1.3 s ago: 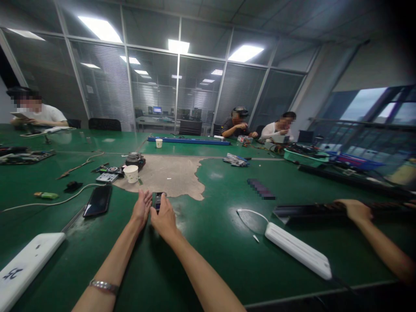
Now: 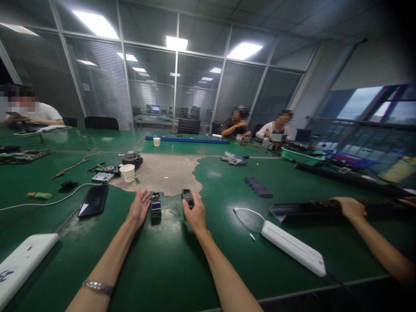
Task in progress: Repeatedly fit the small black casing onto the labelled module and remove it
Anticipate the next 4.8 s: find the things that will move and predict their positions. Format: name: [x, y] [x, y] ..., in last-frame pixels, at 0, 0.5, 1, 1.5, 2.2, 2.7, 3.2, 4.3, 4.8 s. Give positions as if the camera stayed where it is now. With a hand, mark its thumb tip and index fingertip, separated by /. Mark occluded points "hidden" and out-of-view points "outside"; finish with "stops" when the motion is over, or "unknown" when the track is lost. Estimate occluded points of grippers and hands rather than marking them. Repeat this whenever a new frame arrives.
small black casing: [188, 198] [181, 193] [154, 195] [155, 201] [171, 187] [184, 199] [184, 199] [154, 201] [155, 195]
right hand: [186, 201]/[191, 191] [181, 197]/[184, 189] [150, 200]/[154, 195] [149, 207]/[160, 193] [169, 193]/[175, 180] [183, 204]/[187, 193] [181, 204]/[185, 193] [145, 209]/[156, 195] [151, 203]/[158, 189]

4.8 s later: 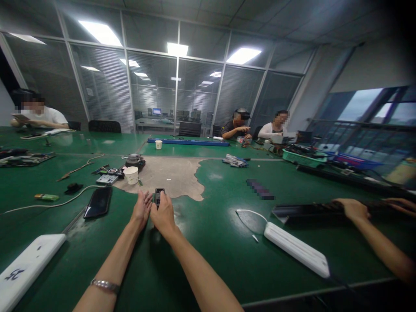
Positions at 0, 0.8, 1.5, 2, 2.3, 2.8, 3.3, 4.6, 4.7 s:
small black casing: [159, 197] [190, 200] [164, 193] [157, 202] [158, 203] [157, 198] [188, 194] [169, 192] [161, 195]
right hand: [155, 204]/[162, 191] [186, 205]/[193, 194] [163, 200]/[169, 188] [153, 211]/[160, 195] [152, 210]/[161, 195] [155, 203]/[159, 191] [187, 196]/[189, 187] [169, 197]/[172, 187] [160, 199]/[162, 189]

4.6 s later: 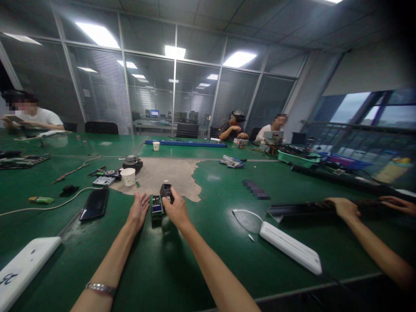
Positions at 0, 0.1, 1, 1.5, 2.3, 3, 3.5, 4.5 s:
small black casing: [166, 193] [158, 196] [153, 204] [161, 195] [186, 201] [165, 195] [154, 200] [163, 190]
right hand: [167, 198]/[170, 188] [157, 200]/[160, 190] [148, 209]/[157, 195] [164, 197]/[167, 185] [183, 207]/[191, 195] [163, 204]/[169, 188] [150, 210]/[156, 194] [162, 198]/[167, 185]

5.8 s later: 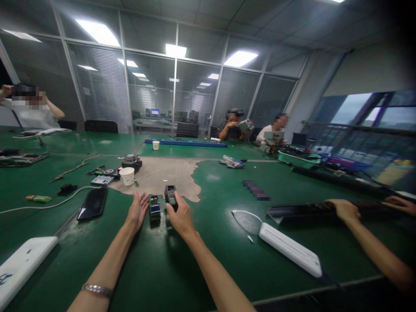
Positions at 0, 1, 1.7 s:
small black casing: [171, 197] [154, 204] [165, 190]
right hand: [170, 205]/[175, 191] [149, 212]/[162, 194] [164, 200]/[170, 186]

